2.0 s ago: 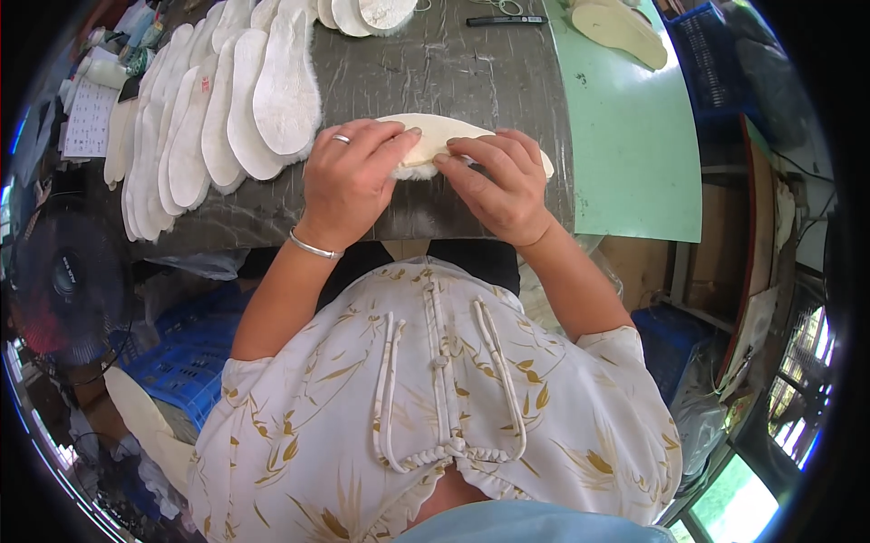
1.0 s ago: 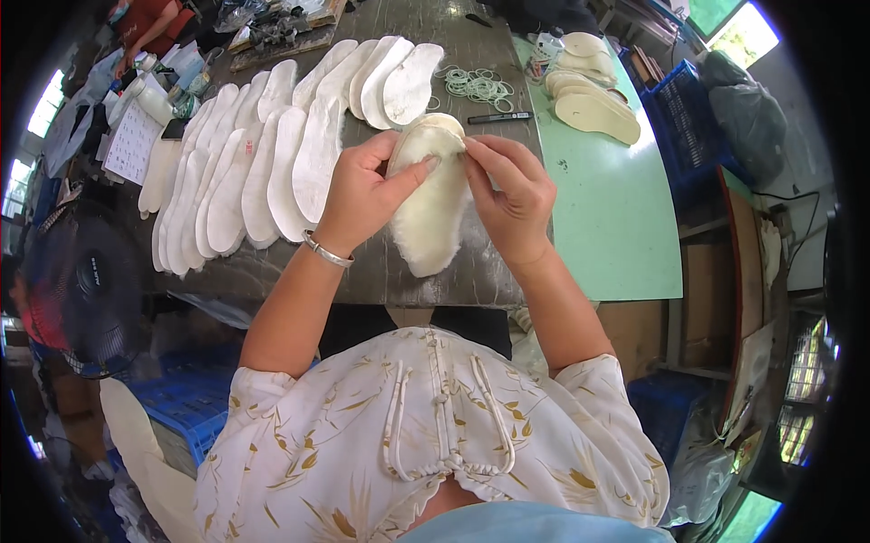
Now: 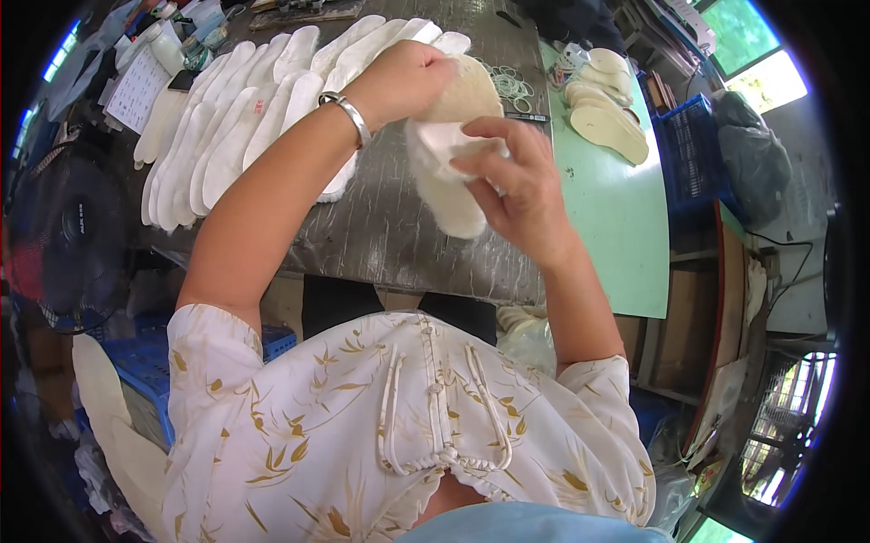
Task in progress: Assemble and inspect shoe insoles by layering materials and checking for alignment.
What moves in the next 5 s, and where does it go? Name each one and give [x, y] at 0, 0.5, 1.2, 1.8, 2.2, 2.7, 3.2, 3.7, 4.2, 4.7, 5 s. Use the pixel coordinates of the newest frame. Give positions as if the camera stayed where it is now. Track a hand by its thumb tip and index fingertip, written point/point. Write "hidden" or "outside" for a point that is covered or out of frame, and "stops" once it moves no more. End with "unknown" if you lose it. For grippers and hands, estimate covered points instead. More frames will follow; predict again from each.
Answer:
fleece insole with beige backing: [451, 147] [426, 177] [483, 168] [503, 167] [536, 168] [527, 190] [516, 188] [507, 197] [476, 152] [463, 139] [462, 149]
left hand: [460, 71]/[450, 91] [422, 64]/[413, 79] [504, 97]/[502, 107] [527, 89]/[520, 128] [493, 197]/[499, 156] [504, 210]/[502, 165] [488, 193]/[498, 169] [506, 176]/[505, 143] [430, 117]/[436, 93] [417, 107]/[423, 89] [421, 117]/[428, 93]
right hand: [476, 179]/[470, 164] [484, 272]/[463, 265] [522, 125]/[517, 111] [543, 120]/[538, 103] [595, 140]/[587, 127] [583, 175]/[578, 158] [552, 174]/[548, 163] [531, 165]/[534, 157] [470, 185]/[516, 123] [489, 163]/[510, 157] [503, 151]/[519, 155]

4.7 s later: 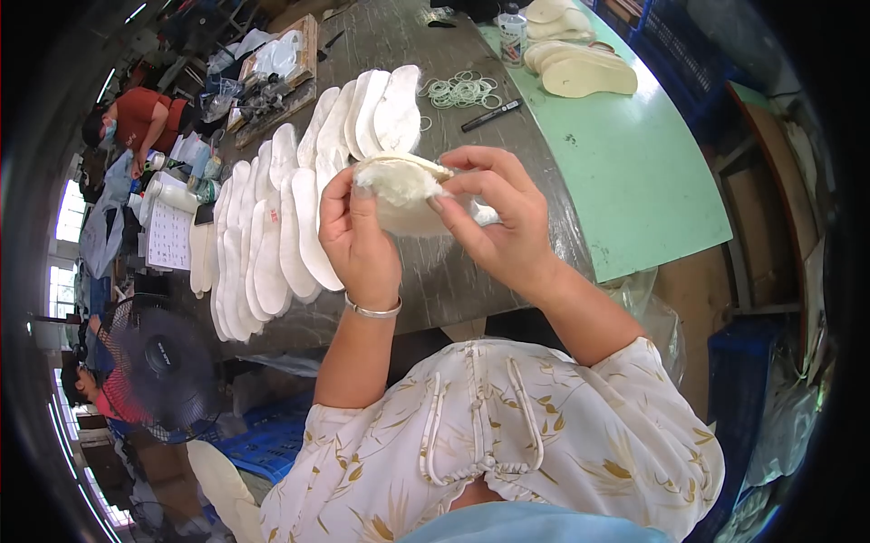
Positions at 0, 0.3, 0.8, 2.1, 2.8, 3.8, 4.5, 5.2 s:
fleece insole with beige backing: [408, 193] [410, 203] [406, 208] [440, 226] [449, 221] [465, 243] [469, 258] [471, 255]
left hand: [356, 188]/[358, 167] [362, 196]/[361, 169] [350, 182]/[360, 174] [430, 188]/[394, 214] [451, 213]/[412, 216] [449, 245]/[427, 245] [459, 258]/[447, 260] [460, 256]/[446, 257]
right hand: [440, 201]/[453, 186] [446, 183]/[460, 180] [430, 221]/[442, 195] [453, 231]/[451, 210] [460, 221]/[466, 214] [477, 253]/[469, 238] [482, 266]/[475, 251] [487, 259]/[479, 232]

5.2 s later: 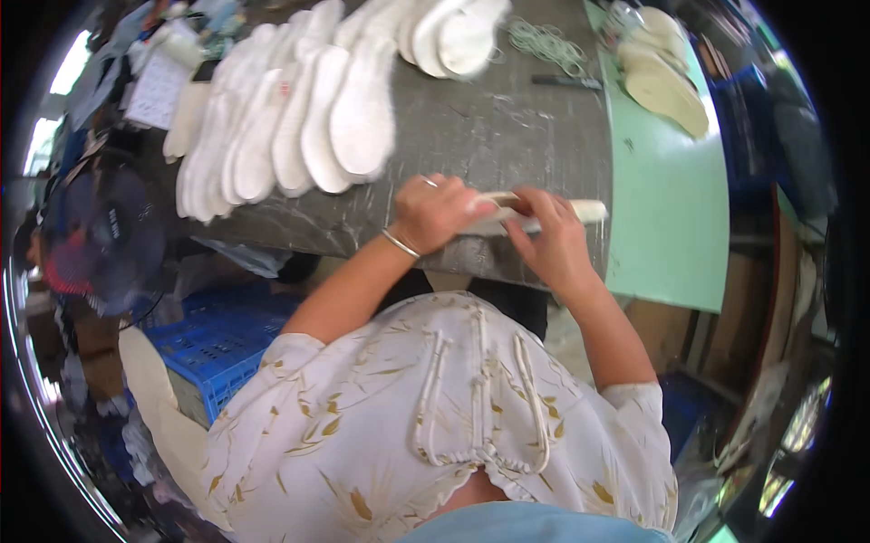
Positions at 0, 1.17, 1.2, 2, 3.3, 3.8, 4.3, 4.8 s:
fleece insole with beige backing: [500, 212] [499, 220] [499, 221] [512, 228] [513, 230] [516, 232] [524, 235] [523, 238]
left hand: [486, 207]/[471, 202] [473, 212]/[465, 206] [473, 212]/[466, 206] [490, 218]/[488, 210] [488, 228]/[493, 217] [503, 246]/[510, 202] [514, 234]/[518, 225] [514, 235]/[517, 229]
right hand: [515, 223]/[521, 193] [516, 222]/[524, 225] [516, 222]/[524, 225] [515, 247]/[528, 226] [533, 232]/[541, 232] [539, 246]/[540, 214] [539, 245]/[541, 229] [541, 248]/[539, 231]

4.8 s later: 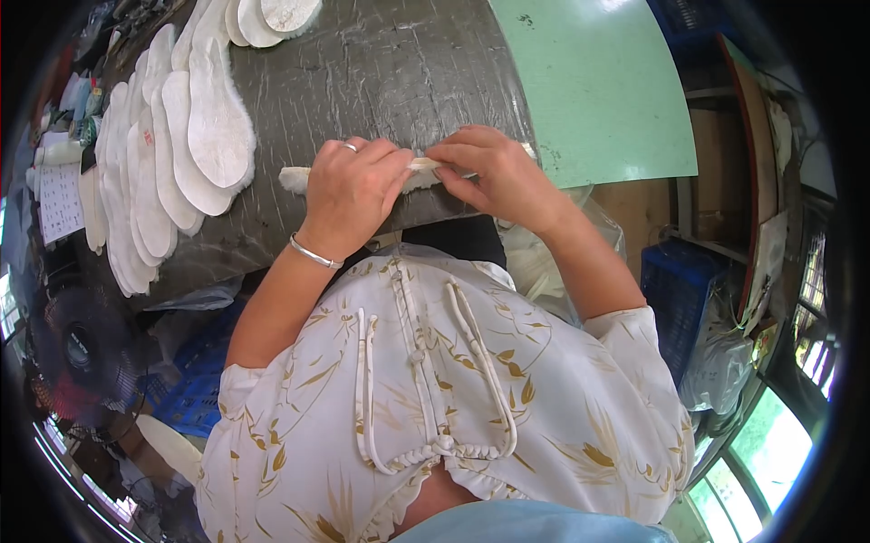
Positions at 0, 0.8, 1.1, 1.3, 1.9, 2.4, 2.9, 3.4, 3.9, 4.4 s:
fleece insole with beige backing: [419, 170] [415, 159] [425, 100] [402, 117] [369, 110] [399, 121] [417, 105] [372, 109] [395, 104] [555, 7]
left hand: [407, 171]/[407, 163] [402, 152]/[408, 126] [387, 119]/[374, 96] [406, 135]/[410, 111] [369, 128]/[378, 100] [381, 159]/[356, 111] [399, 193]/[384, 138] [343, 132]/[358, 126] [383, 144]/[383, 119] [401, 161]/[399, 130]
right hand: [446, 173]/[435, 155] [445, 152]/[445, 144] [470, 101]/[459, 105] [460, 117]/[448, 122] [436, 116]/[419, 121] [438, 144]/[441, 141] [449, 80]/[452, 42] [456, 111]/[445, 103] [423, 112]/[413, 90] [597, 43]/[588, 28]

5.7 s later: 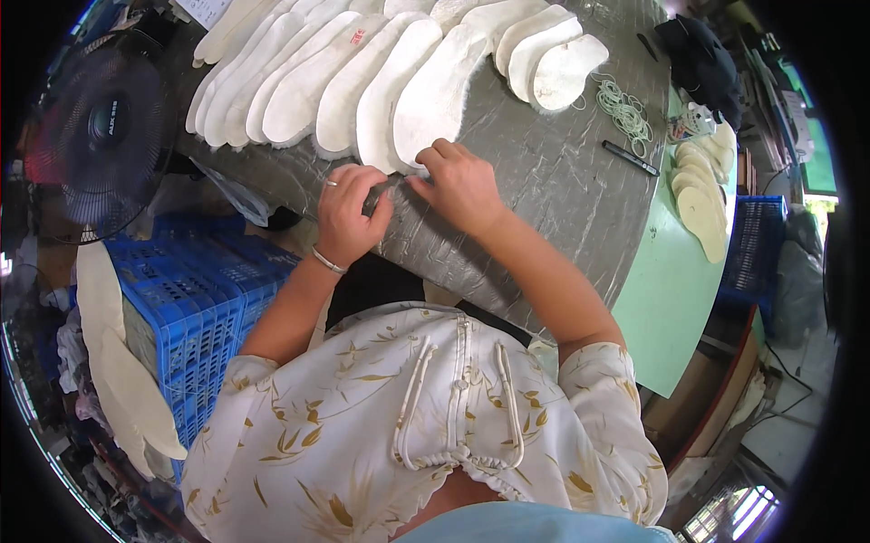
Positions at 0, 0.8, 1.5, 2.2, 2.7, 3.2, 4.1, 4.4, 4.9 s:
white fleece insole layer: [438, 92] [472, 37] outside outside outside [556, 121] [534, 215] [530, 245] [536, 253]
left hand: [387, 192]/[388, 179] [401, 181]/[401, 160] [418, 149]/[418, 124] [467, 62]/[474, 53] [465, 71]/[474, 61] [414, 75]/[421, 60] [462, 149]/[462, 151] [451, 191]/[454, 192] [241, 313]/[225, 310]
right hand: [417, 180]/[426, 168] [514, 6]/[521, 9] outside outside outside [650, 201]/[654, 186] [601, 270]/[591, 275] [609, 284]/[604, 294] [667, 257]/[662, 265]

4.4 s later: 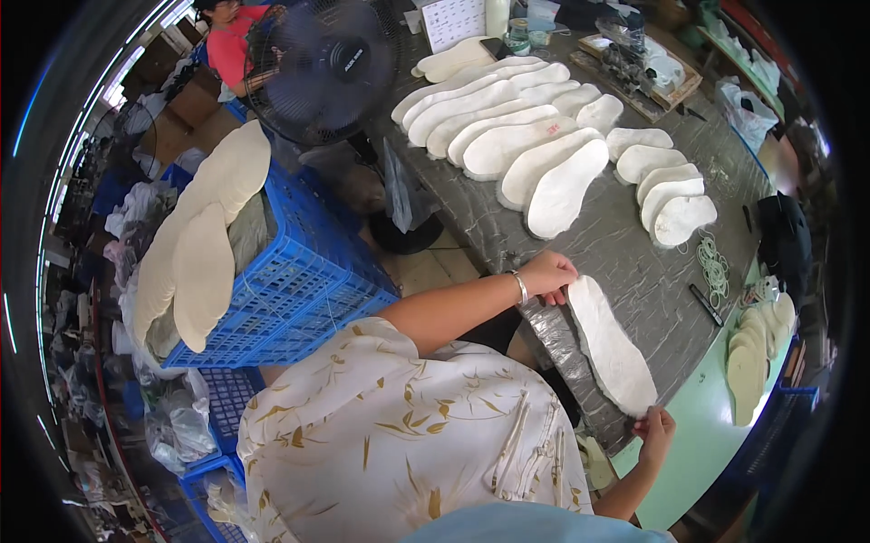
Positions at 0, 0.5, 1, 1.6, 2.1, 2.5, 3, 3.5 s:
beige insole backing marked 7: [203, 276] [203, 276] [201, 266] [151, 150] [528, 255] [723, 354] [664, 343] [617, 361]
left hand: [573, 276]/[573, 279] [370, 270]/[360, 257] [209, 296]/[203, 291] [111, 148]/[107, 149] [498, 189]/[504, 176] [619, 270]/[623, 240] [592, 281]/[598, 276] [554, 304]/[557, 300]
right hand: [654, 406]/[646, 413] [708, 394]/[700, 403] [685, 322]/[682, 321] [682, 336]/[682, 333] [581, 254]/[601, 194] [782, 346]/[810, 304] [703, 422]/[708, 416] [655, 448]/[660, 445]

